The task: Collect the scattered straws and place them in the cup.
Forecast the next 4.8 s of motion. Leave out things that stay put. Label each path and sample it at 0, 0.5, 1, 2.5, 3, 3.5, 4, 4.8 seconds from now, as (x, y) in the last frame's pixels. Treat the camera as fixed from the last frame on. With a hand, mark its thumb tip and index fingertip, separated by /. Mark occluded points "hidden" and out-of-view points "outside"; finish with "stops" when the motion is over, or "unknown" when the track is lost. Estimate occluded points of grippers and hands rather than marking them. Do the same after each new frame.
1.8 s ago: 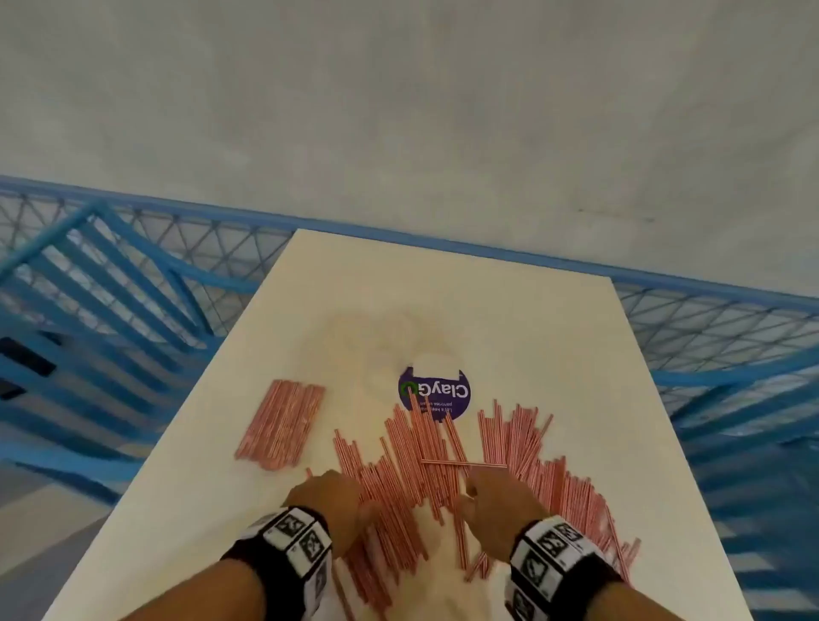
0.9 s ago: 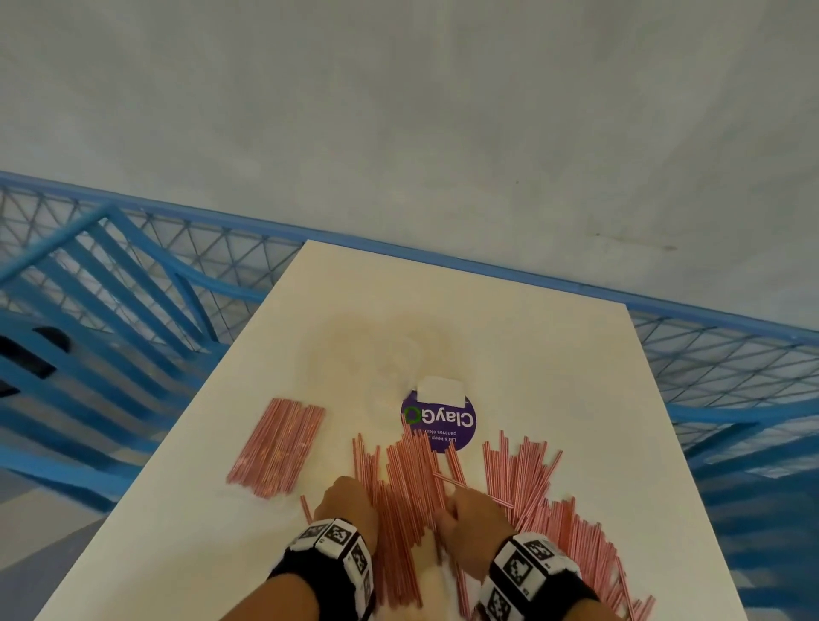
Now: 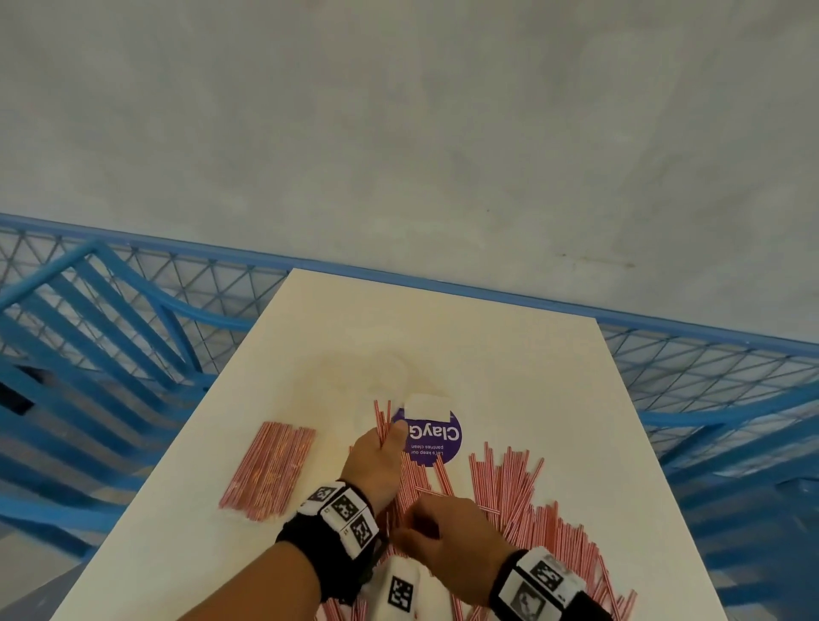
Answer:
bunch of red straws: (390, 467) hidden hidden hidden (369, 336) (381, 375) stops
bunch of red straws: hidden hidden hidden hidden hidden hidden (396, 516) (392, 496)
left hand: (401, 415)/(409, 448) (468, 480)/(461, 483) (463, 469)/(456, 486) (474, 451)/(470, 469) (381, 309)/(383, 328) (388, 354)/(381, 347) (393, 506)/(371, 512) (384, 451)/(386, 469)
right hand: (392, 530)/(400, 538) (443, 402)/(434, 388) (474, 398)/(459, 386) (445, 392)/(426, 366) (467, 505)/(461, 509) (448, 512)/(456, 515) (426, 509)/(424, 510) (448, 502)/(443, 513)

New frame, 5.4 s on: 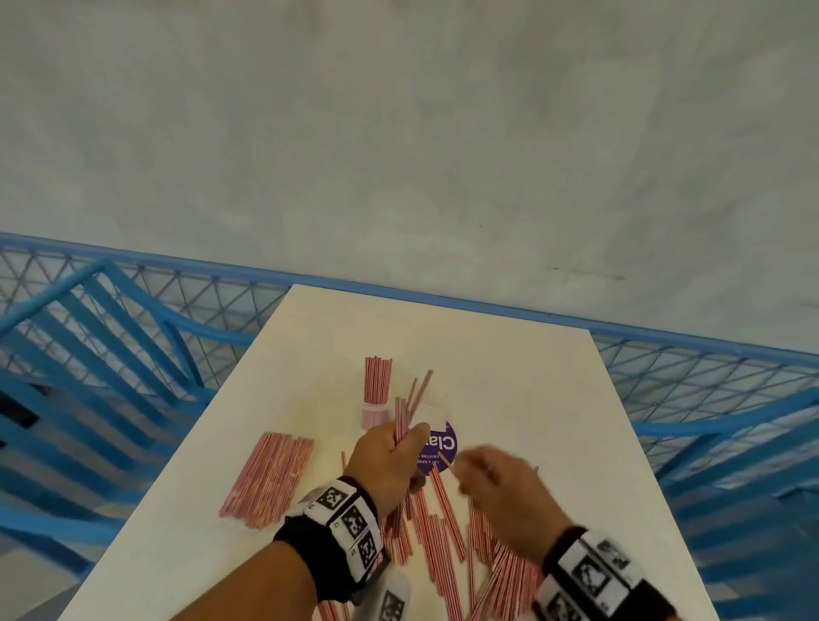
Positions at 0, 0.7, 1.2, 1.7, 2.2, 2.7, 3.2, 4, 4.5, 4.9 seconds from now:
bunch of red straws: (402, 442) (429, 440) (457, 438) (451, 400) (456, 455) (347, 383) (347, 344) hidden hidden hidden
left hand: (422, 419)/(418, 456) (468, 475)/(455, 490) (490, 384)/(478, 433) (486, 400)/(458, 436) (477, 462)/(458, 490) (365, 355)/(376, 380) (361, 325)/(365, 355) (484, 463)/(459, 468) (505, 506)/(483, 502) unknown
right hand: (455, 458)/(448, 466) (454, 403)/(444, 381) unknown

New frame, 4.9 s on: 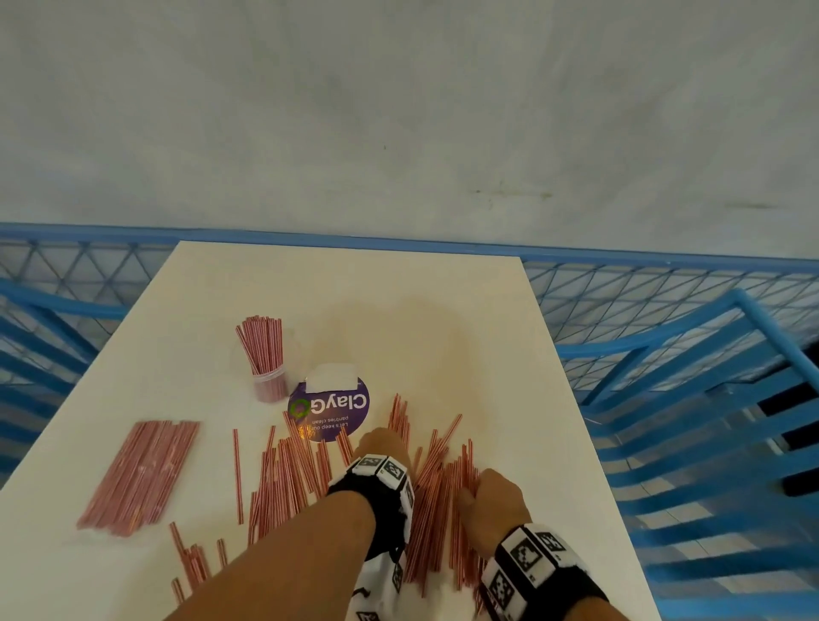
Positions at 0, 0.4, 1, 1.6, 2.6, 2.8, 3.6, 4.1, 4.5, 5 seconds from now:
bunch of red straws: hidden (391, 424) (369, 418) (318, 411) (308, 413) (175, 360) (257, 386) (310, 430) (206, 364) hidden
right hand: (465, 481)/(472, 498) (467, 468)/(464, 486) (370, 490)/(378, 498) (309, 545)/(315, 564) (310, 356)/(331, 310) (332, 482)/(324, 484) (350, 426)/(342, 450) (225, 359)/(235, 321) (331, 396)/(345, 371) unknown

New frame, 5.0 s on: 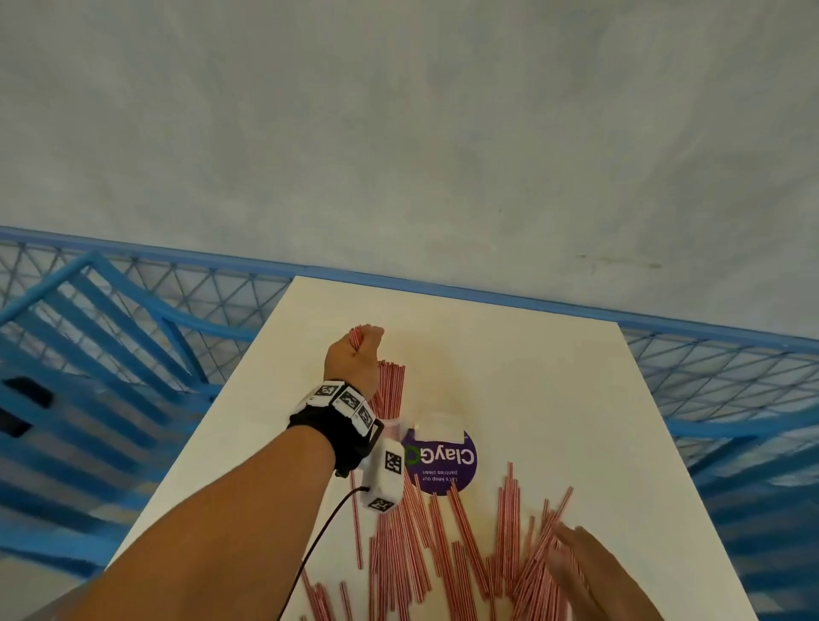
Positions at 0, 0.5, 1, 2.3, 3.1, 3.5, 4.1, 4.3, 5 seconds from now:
bunch of red straws: hidden hidden (414, 552) (401, 504) (451, 493) (482, 488) (479, 470) (466, 506) (493, 513)

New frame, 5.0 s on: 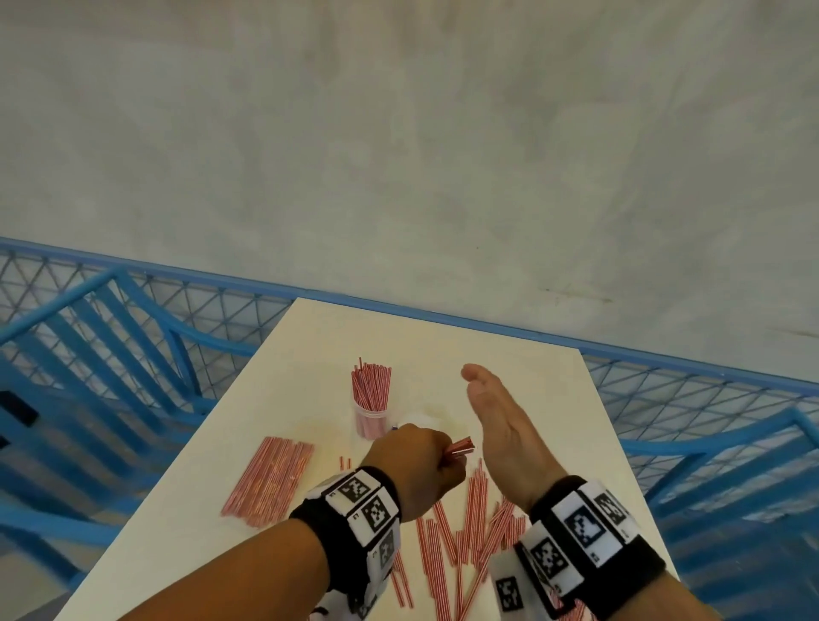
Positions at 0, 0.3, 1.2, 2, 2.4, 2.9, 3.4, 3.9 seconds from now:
bunch of red straws: (454, 449) (451, 454) (449, 397) hidden hidden (360, 341) (391, 379) hidden
left hand: (464, 455)/(442, 470) (462, 456)/(435, 478) (486, 375)/(473, 430) (462, 438)/(444, 462) (454, 443)/(445, 466) (372, 317)/(379, 329) (408, 353)/(376, 327) (461, 479)/(432, 488)
right hand: (477, 384)/(459, 362) (469, 399)/(461, 376) (488, 416)/(419, 438) (433, 403)/(430, 366) (420, 411)/(419, 373) (486, 498)/(493, 477) (523, 523)/(536, 515) (520, 538)/(552, 547)

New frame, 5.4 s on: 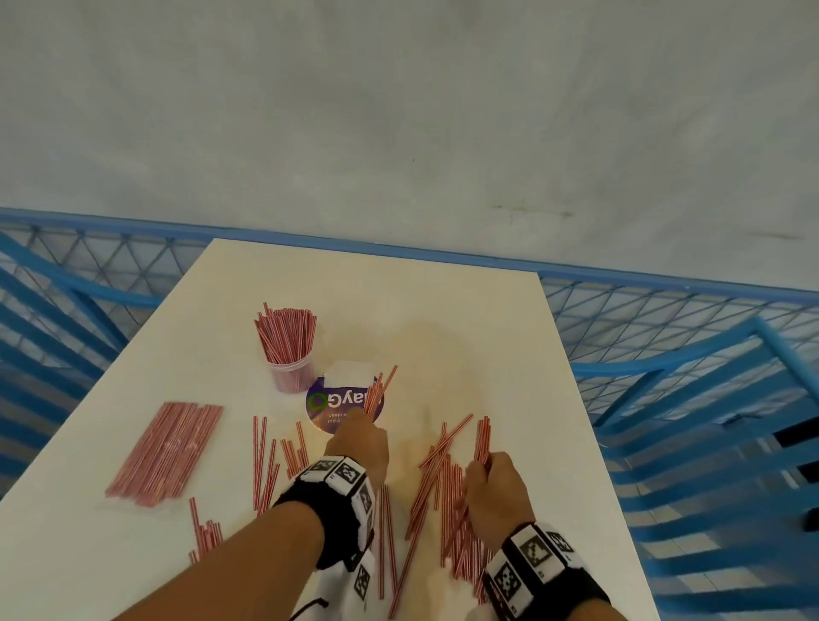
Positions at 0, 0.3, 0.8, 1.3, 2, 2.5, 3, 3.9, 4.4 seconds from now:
bunch of red straws: (375, 403) (376, 390) (340, 362) (303, 354) (291, 398) (338, 376) (352, 395) (347, 383) (260, 340)
left hand: (372, 427)/(360, 421) (375, 406)/(378, 417) (385, 384)/(360, 410) (352, 341)/(323, 373) (331, 364)/(337, 384) (372, 394)/(359, 420) (375, 415)/(338, 425) (375, 387)/(348, 399) (334, 230)/(315, 298)
right hand: (476, 458)/(473, 476) (465, 434)/(458, 450) (357, 436)/(367, 459) (322, 456)/(336, 478) (410, 333)/(378, 382) (424, 315)/(396, 352) (431, 288)/(386, 312) (402, 307)/(396, 289) (296, 488)/(289, 491)

